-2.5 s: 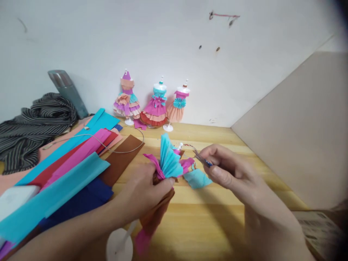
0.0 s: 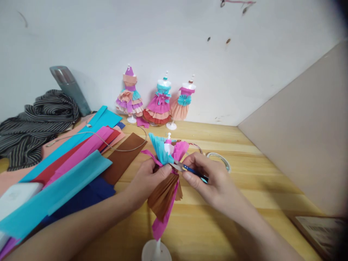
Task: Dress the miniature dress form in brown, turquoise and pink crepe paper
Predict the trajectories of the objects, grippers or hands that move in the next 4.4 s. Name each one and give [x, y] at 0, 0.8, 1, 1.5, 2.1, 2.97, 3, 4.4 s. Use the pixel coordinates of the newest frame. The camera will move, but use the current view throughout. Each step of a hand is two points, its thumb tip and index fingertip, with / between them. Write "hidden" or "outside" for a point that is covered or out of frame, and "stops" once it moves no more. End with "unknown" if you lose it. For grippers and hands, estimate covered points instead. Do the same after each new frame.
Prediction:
miniature dress form in brown, turquoise and pink crepe paper: [165, 176] [172, 183] [172, 183] [171, 182] [171, 183] [168, 178] stops
blue-handled thread snips: [186, 168] [198, 176] [199, 180] [204, 168] [198, 169] [199, 163] [197, 164] [189, 170]
left hand: [177, 165]/[175, 167] [182, 176]/[184, 170] [182, 176]/[182, 170] [177, 175]/[174, 179] [178, 175]/[176, 179] [177, 169]/[174, 171] [177, 168]/[174, 170] [179, 169]/[174, 168]
right hand: [181, 170]/[186, 174] [184, 174]/[179, 166] [196, 176]/[185, 172] [191, 166]/[198, 176] [190, 168]/[187, 170] [195, 165]/[199, 174] [194, 166]/[199, 177] [183, 172]/[193, 183]

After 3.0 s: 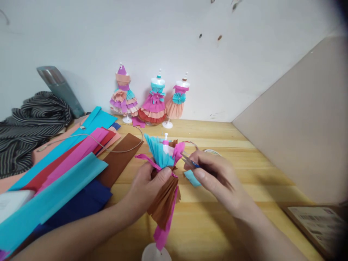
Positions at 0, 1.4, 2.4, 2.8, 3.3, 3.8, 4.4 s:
blue-handled thread snips: [192, 163] [185, 170] [182, 167] stops
right hand: [189, 166]/[194, 175] [178, 172]/[189, 182] [177, 169]/[183, 182] [178, 168]/[182, 182] [177, 168]/[184, 180] [177, 167]/[184, 181] [179, 166]/[187, 181]

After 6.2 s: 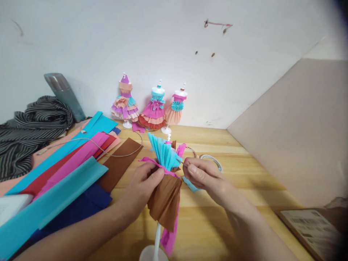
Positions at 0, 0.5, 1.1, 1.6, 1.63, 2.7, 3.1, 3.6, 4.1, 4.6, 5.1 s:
blue-handled thread snips: [184, 165] [183, 165] [184, 164] [186, 163] [186, 163] [187, 168] [190, 170] [192, 171] [191, 172] [193, 172] [191, 168]
left hand: [166, 167]/[164, 179] [169, 170]/[170, 179] [167, 171]/[168, 180] [169, 172]/[172, 175] [169, 172]/[173, 175] [170, 173]/[172, 181] [170, 172]/[173, 175] [169, 171]/[172, 171] [168, 169]/[171, 164] [169, 172]/[170, 162] [172, 177]/[170, 159]
right hand: [187, 165]/[197, 181] [182, 165]/[191, 180] [183, 166]/[190, 182] [185, 165]/[194, 181] [186, 164]/[194, 181] [188, 170]/[198, 185] [187, 173]/[186, 181] [190, 175]/[189, 183] [187, 176]/[191, 187] [188, 177]/[200, 190] [185, 173]/[194, 184]

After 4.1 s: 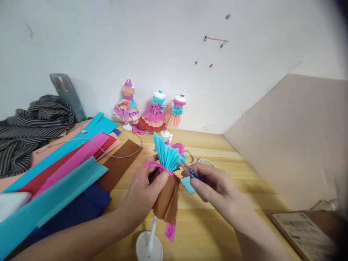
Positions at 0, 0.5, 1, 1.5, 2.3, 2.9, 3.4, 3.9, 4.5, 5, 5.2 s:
miniature dress form in brown, turquoise and pink crepe paper: [167, 180] [167, 179] [169, 182] [171, 184] stops
blue-handled thread snips: [191, 172] [193, 172] [191, 168] [192, 167] [189, 166] [189, 167] [190, 167] [191, 164] [198, 166] [193, 167] [192, 166]
left hand: [169, 169]/[171, 164] [170, 172]/[171, 163] [173, 177]/[170, 161] [174, 179]/[174, 165] [176, 179]/[175, 166] [176, 180]/[176, 167] [176, 180]/[177, 168] [175, 180]/[176, 173] [175, 177]/[176, 175] [175, 180]/[173, 165] [176, 180]/[173, 165]
right hand: [187, 175]/[190, 187] [189, 176]/[198, 189] [186, 173]/[194, 184] [188, 175]/[201, 184] [189, 168]/[199, 183] [191, 168]/[195, 182] [192, 167]/[193, 182] [194, 164]/[197, 181] [204, 170]/[200, 184] [194, 169]/[199, 184] [192, 168]/[196, 182]

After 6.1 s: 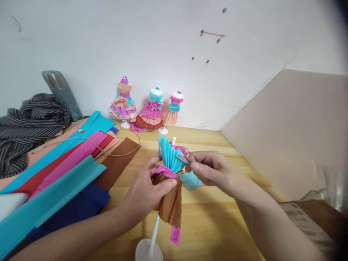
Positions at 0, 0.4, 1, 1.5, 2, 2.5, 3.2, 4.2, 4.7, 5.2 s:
miniature dress form in brown, turquoise and pink crepe paper: [169, 182] [169, 182] [169, 182] [169, 182] [167, 179] [168, 181] [151, 157] [159, 169] [161, 184] [170, 188]
blue-handled thread snips: [188, 162] [186, 161] [185, 159] [184, 157] [217, 162] [192, 145] [236, 152] [189, 177] [189, 188] [208, 203]
left hand: [174, 179]/[172, 163] [174, 180]/[170, 163] [174, 181]/[171, 164] [173, 180]/[169, 163] [174, 173]/[173, 172] [176, 177]/[177, 167] [156, 152]/[155, 146] [159, 168]/[162, 154] [162, 185]/[167, 166] [171, 186]/[171, 174]
right hand: [189, 162]/[196, 175] [185, 163]/[196, 178] [184, 161]/[189, 176] [186, 159]/[193, 176] [220, 160]/[211, 173] [179, 150]/[184, 159] [225, 159]/[218, 162] [173, 176]/[172, 171] [175, 186]/[177, 183] [190, 195]/[200, 207]

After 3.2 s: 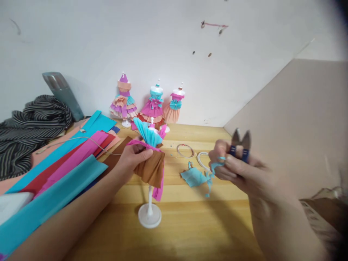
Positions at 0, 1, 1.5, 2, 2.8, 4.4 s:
miniature dress form in brown, turquoise and pink crepe paper: [151, 157] [159, 168] [161, 183] [170, 188] [182, 225] [187, 234]
blue-handled thread snips: [239, 150] [190, 176] [190, 187] [210, 203] [276, 224] [231, 225]
thin turquoise crepe paper trimming: [213, 174] hidden hidden hidden [238, 248] hidden
left hand: [156, 151]/[155, 145] [159, 167]/[163, 153] [162, 185]/[167, 166] [171, 186]/[172, 173] [191, 207]/[185, 202] [202, 239]/[195, 220]
right hand: [228, 158]/[220, 161] [173, 175]/[173, 170] [175, 185]/[178, 182] [191, 194]/[202, 207] [234, 203]/[228, 209] [217, 214]/[220, 237]

